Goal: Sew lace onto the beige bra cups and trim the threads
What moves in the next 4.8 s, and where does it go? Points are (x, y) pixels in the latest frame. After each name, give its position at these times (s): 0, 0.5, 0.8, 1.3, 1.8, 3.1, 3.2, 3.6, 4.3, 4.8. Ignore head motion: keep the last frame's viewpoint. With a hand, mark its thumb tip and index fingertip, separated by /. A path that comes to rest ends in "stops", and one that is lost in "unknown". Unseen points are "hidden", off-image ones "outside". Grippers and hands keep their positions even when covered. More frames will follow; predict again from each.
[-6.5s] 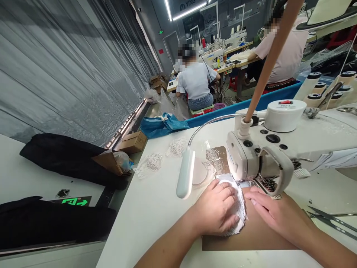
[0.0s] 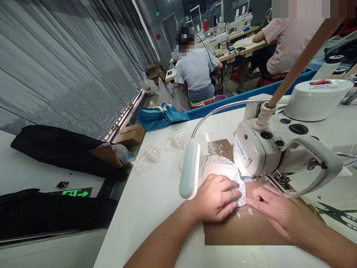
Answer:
beige bra cup with white lace: (222, 177) (222, 176) (223, 176) (222, 176) (223, 176) (216, 163) (219, 171) (225, 192) (227, 192) (229, 193)
left hand: (239, 206)/(242, 195) (240, 210)/(244, 199) (239, 212)/(244, 203) (240, 214)/(246, 207) (238, 198)/(244, 186) (236, 190)/(234, 176) (237, 196)/(232, 178) (246, 206)/(244, 189) (247, 205)/(245, 186) (247, 203)/(247, 189)
right hand: (265, 207)/(242, 200) (268, 211)/(249, 211) (269, 210)/(247, 207) (265, 210)/(246, 207) (268, 212)/(249, 210) unknown

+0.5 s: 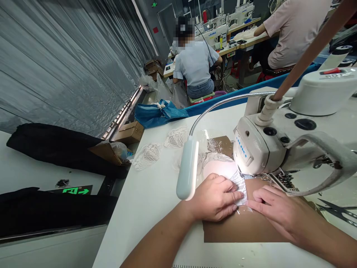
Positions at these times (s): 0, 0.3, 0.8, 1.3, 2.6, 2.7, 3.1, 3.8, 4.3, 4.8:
beige bra cup with white lace: (222, 173) (222, 174) (222, 174) (223, 174) (216, 161) (218, 168) (225, 189) (227, 189) (229, 191) (228, 184)
left hand: (239, 208)/(244, 196) (239, 210)/(244, 200) (239, 212)/(245, 205) (237, 196)/(244, 183) (236, 187)/(233, 173) (237, 193)/(231, 175) (246, 203)/(244, 187) (247, 203)/(245, 184) (247, 201)/(247, 187) (243, 196)/(244, 183)

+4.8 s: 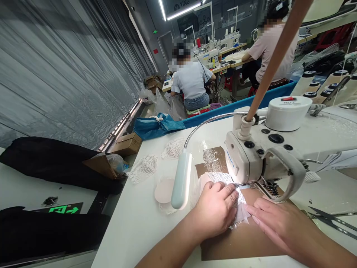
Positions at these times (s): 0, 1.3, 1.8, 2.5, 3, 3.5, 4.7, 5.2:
beige bra cup with white lace: (224, 195) (215, 183) (225, 230) (229, 249) (231, 257) (241, 253) (248, 255) (243, 254)
black thread snips: (332, 222) (332, 222) (295, 215) (251, 207) (244, 214) (254, 214) (253, 205) (250, 193)
left hand: (238, 207)/(240, 194) (221, 199)/(226, 194) (225, 229)/(214, 187) (233, 232)/(233, 221) (237, 237)/(231, 240) (213, 240)/(221, 218) (247, 247)/(246, 236) (246, 237)/(240, 229)
right hand: (261, 216)/(245, 208) (263, 219)/(247, 201) unknown

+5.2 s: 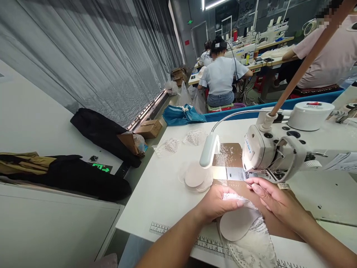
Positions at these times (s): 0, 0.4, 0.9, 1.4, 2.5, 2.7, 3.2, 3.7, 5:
beige bra cup with white lace: (240, 223) (240, 224) (240, 227) (240, 228) (269, 242) stops
beige bra cup with white lace: (195, 176) (195, 176) (195, 176) (195, 176) (216, 200) (219, 204) (223, 210) (223, 217) (225, 224)
black thread snips: (258, 186) (255, 200) (252, 203) (248, 197) (260, 205) (244, 194) (245, 195) (243, 193) (241, 200)
left hand: (247, 206)/(242, 204) (244, 203)/(246, 202) (247, 208)/(241, 214) (248, 211)/(250, 208) (217, 184)/(211, 187) (221, 188)/(216, 190) (239, 210)/(235, 184) (238, 202)/(237, 200) (236, 208)/(237, 205)
right hand: (253, 187)/(245, 185) (248, 200)/(241, 194) (243, 205)/(237, 205) (245, 198)/(242, 200) (255, 207)/(256, 209) (234, 197)/(229, 187) (234, 195)/(237, 205) (244, 186)/(236, 188) (233, 201)/(232, 199)

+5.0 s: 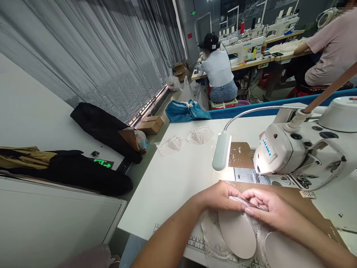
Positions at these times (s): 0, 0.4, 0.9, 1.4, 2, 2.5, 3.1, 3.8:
beige bra cup with white lace: (236, 231) (230, 222) (235, 224) (233, 219) (235, 225) (236, 228) (251, 216) (254, 209)
black thread snips: (254, 205) (258, 193) (258, 200) (259, 201) (252, 200) (251, 199) (275, 201) (271, 204)
left hand: (249, 214)/(248, 209) (230, 205)/(232, 199) (247, 208)/(243, 201) (246, 202)/(246, 199) (250, 208)/(240, 209) (254, 212)/(242, 211) (236, 189)/(227, 190) (264, 208)/(258, 187)
right hand: (244, 206)/(242, 203) (249, 195)/(254, 210) (246, 198)/(246, 208) (253, 200)/(243, 193) (248, 201)/(245, 206) (246, 197)/(248, 203) (265, 198)/(258, 201) (269, 202)/(260, 194)

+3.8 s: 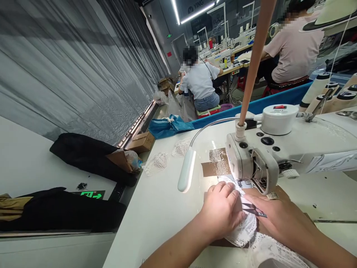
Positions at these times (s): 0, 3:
black thread snips: (254, 210) (185, 163)
left hand: (248, 217)/(242, 194) (138, 165)/(145, 156)
right hand: (252, 209)/(244, 201) (179, 164)/(174, 155)

